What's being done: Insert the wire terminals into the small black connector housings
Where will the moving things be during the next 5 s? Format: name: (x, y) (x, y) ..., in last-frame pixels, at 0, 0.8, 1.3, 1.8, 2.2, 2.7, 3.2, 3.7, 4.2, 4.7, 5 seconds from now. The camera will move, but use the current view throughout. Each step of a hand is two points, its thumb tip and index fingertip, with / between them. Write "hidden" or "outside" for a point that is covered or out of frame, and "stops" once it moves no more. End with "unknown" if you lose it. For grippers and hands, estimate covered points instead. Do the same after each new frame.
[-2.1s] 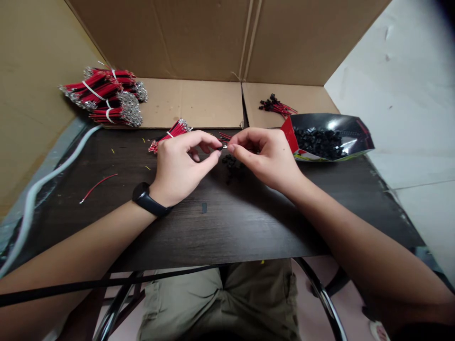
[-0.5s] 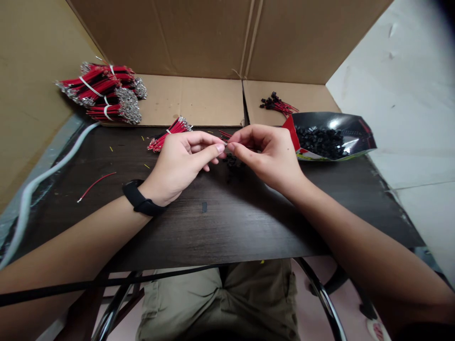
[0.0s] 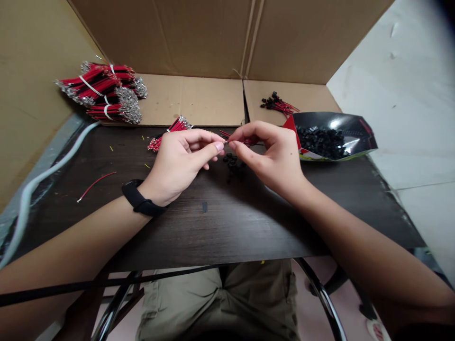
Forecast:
left hand: (227, 145)/(227, 144) (228, 146)/(227, 143) (228, 145)/(227, 145) (228, 146)/(228, 145) (229, 146)/(228, 144) (228, 146)/(228, 145) (222, 140)/(226, 138) (223, 134)/(220, 142) (226, 143)/(227, 140) (228, 143)/(228, 139) (230, 145)/(227, 141)

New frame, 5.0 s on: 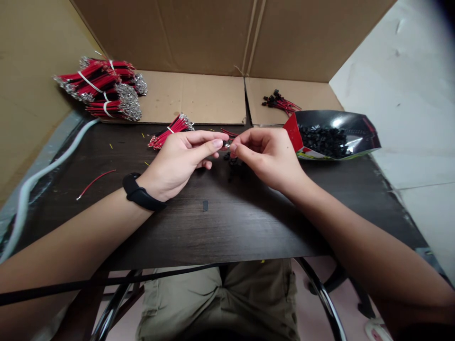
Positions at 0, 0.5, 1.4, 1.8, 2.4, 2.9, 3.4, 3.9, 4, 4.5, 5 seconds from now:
small black connector housing: (224, 143) (225, 143) (226, 143) (225, 143) (226, 146) (223, 136) (280, 99) (268, 108) stops
red and black wire pair: (230, 146) (230, 145) (231, 143) (232, 143) (231, 145) (233, 138) (290, 98) (285, 105) (284, 106) (277, 114) (277, 114)
left hand: (231, 142)/(229, 139) (232, 143)/(231, 139) (231, 149)/(229, 138) (229, 148)/(228, 137) (234, 151)/(230, 142) (229, 145)/(224, 123) (191, 132)/(179, 112) (189, 144)/(186, 129) (191, 144)/(187, 129) (209, 143)/(209, 130) (219, 148)/(226, 144)
right hand: (226, 145)/(232, 153) (229, 147)/(234, 155) (222, 144)/(231, 148) (227, 143)/(234, 150) (223, 148)/(234, 153) (233, 138)/(240, 133) (287, 99)/(283, 96) (256, 123)/(247, 122) (252, 134)/(240, 134) (251, 139)/(246, 143) (238, 147)/(233, 151)

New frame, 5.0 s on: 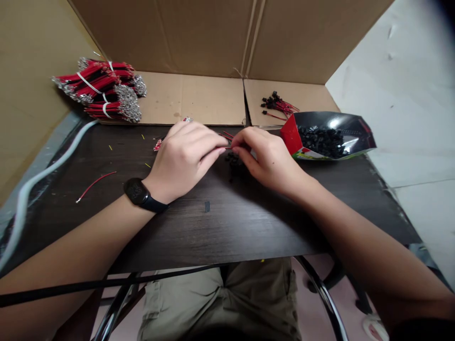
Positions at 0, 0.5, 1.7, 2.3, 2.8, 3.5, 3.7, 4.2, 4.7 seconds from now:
red and black wire pair: (230, 144) (244, 137) (237, 149) (239, 150) (248, 143) (253, 142) (249, 143) (246, 151) (244, 157)
small black connector housing: hidden hidden hidden hidden hidden (229, 158) (229, 147) (224, 139) (226, 141)
left hand: (220, 149)/(227, 145) (241, 145)/(242, 144) (246, 155)/(235, 156) (241, 155)/(238, 156) (224, 147)/(229, 145) (227, 158)/(229, 160) (231, 149)/(229, 146) (226, 137)/(229, 137) (231, 138)/(230, 141)
right hand: (239, 148)/(234, 152) (240, 137)/(244, 131) (237, 150)/(240, 139) (236, 145)/(238, 145) (246, 130)/(248, 133) (247, 130)/(252, 133) (243, 135)/(248, 137) (237, 146)/(242, 147) (232, 149)/(236, 153)

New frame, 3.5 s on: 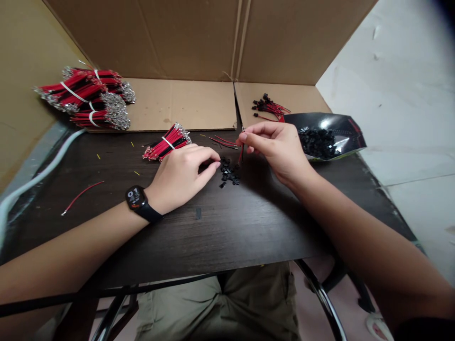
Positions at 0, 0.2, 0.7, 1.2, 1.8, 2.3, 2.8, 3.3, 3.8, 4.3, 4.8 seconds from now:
red and black wire pair: (242, 147) (238, 149) (234, 157) (232, 163) (233, 162) (233, 166) (235, 168) (231, 157) (229, 152) (228, 157) (227, 159)
small black connector housing: (220, 163) (218, 152) (213, 144) (215, 146) (218, 147) (220, 150) (221, 155) (223, 154) (222, 151) (221, 154) (220, 156)
left hand: (218, 163)/(221, 165) (221, 155)/(219, 152) (215, 142)/(219, 142) (220, 144)/(219, 146) (220, 148)/(220, 144) (224, 150)/(220, 151) (226, 153)/(223, 153) (229, 161)/(227, 151) (226, 155)/(223, 148) (224, 160)/(225, 151) (222, 161)/(224, 153)
right hand: (235, 135)/(241, 138) (231, 140)/(237, 142) (224, 152)/(231, 152) (220, 155)/(226, 158) (221, 155)/(227, 158) (220, 161)/(227, 164) (221, 164)/(227, 168) (221, 159)/(229, 161) (227, 152)/(232, 157) (226, 154)/(231, 162) (223, 156)/(228, 164)

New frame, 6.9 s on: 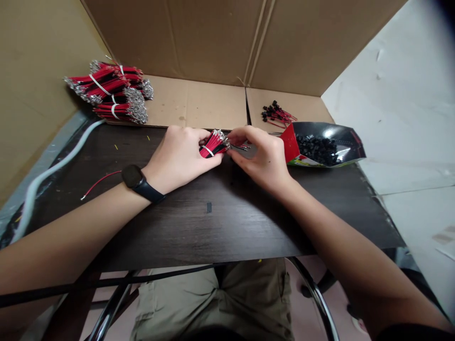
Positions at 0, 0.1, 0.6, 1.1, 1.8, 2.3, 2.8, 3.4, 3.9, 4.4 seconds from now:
small tied bundle of red and black wires: (208, 150) (208, 149) (209, 149) (210, 148) (213, 151) (205, 146) (187, 136) (186, 132) stops
black wire with metal terminals: hidden hidden (226, 147) (228, 146) (236, 141) (246, 137) (240, 138) (245, 140) (248, 132) (248, 132)
left hand: (219, 154)/(217, 147) (219, 154)/(216, 147) (221, 156)/(216, 145) (223, 154)/(216, 146) (223, 158)/(222, 147) (218, 151)/(213, 143) (198, 145)/(193, 136) (213, 139)/(212, 135) (217, 142)/(219, 137) (222, 146)/(223, 149)
right hand: (233, 152)/(227, 144) (233, 151)/(228, 144) (228, 145)/(235, 140) (232, 139)/(243, 136) (241, 138)/(245, 134) (261, 128)/(261, 123) (253, 133)/(257, 129) (256, 144)/(248, 138) (255, 144)/(249, 136) (251, 136)/(245, 134)

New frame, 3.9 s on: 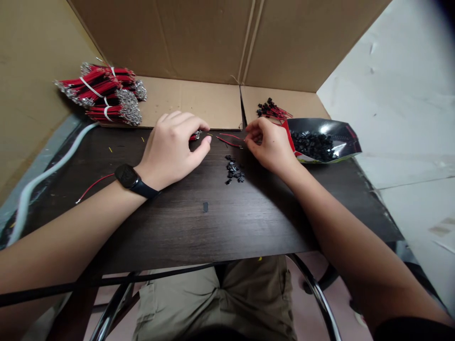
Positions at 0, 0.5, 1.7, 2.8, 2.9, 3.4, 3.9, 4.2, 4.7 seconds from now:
black wire with metal terminals: (243, 131) (241, 130) (235, 143) (233, 147) (233, 147) (232, 139) (230, 138) (230, 143) (232, 150)
red wire with metal terminals: (232, 136) (223, 138) (224, 147) (226, 147) (226, 147) (227, 147) (227, 147) stops
left hand: (211, 141)/(213, 136) (216, 145)/(218, 149) (232, 151)/(229, 151) (231, 153)/(231, 152) (231, 154)/(232, 154) (233, 152)/(230, 150) (236, 151)/(231, 149) (240, 151)/(231, 150) (237, 154)/(233, 152)
right hand: (250, 142)/(244, 135) (245, 134)/(239, 133) (231, 138)/(231, 140) (229, 140)/(229, 142) (229, 140)/(229, 142) (231, 135)/(232, 138) (235, 137)/(232, 140) (229, 139)/(231, 143) (228, 143)/(230, 143)

